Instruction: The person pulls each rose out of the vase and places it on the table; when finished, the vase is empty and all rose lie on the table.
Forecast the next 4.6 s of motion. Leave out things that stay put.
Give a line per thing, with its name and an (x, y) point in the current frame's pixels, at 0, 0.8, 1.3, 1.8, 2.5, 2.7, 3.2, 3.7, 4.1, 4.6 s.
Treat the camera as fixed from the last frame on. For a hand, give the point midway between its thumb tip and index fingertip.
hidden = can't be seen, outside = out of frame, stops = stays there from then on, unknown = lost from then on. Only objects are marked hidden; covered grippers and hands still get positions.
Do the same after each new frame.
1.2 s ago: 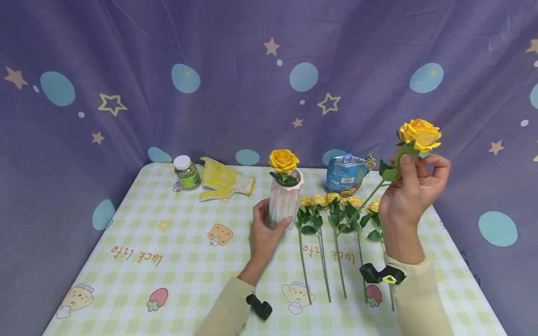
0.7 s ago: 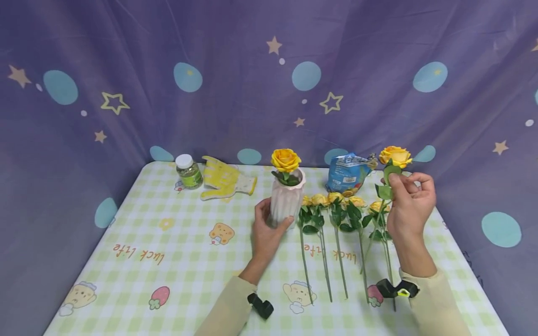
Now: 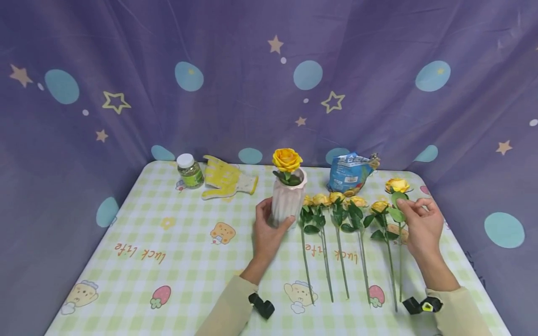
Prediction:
yellow rose: (398, 199) (405, 213) (398, 217) stops
right hand: (401, 203) (405, 214) (396, 216) (403, 217) (407, 207) (401, 205) (378, 203) (347, 201) (329, 197) (302, 187)

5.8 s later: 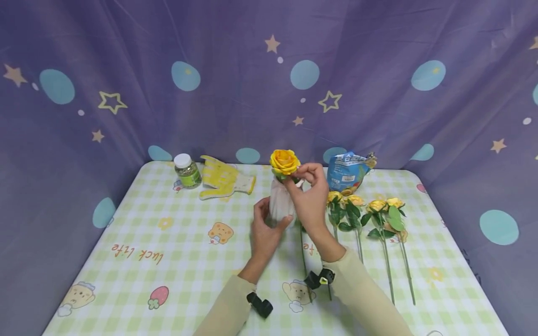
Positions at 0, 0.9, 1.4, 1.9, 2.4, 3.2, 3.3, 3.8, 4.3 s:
yellow rose: (285, 173) (304, 156) (322, 150) (355, 136) (390, 125) (432, 132) (434, 135) (427, 160) (425, 188)
left hand: (274, 206) (274, 207) (275, 206) (274, 207) (275, 207) (274, 207) (274, 207) (274, 206) (249, 205)
right hand: (285, 174) (303, 163) (319, 155) (351, 145) (386, 139) (429, 145) (431, 148) (430, 167) (434, 188)

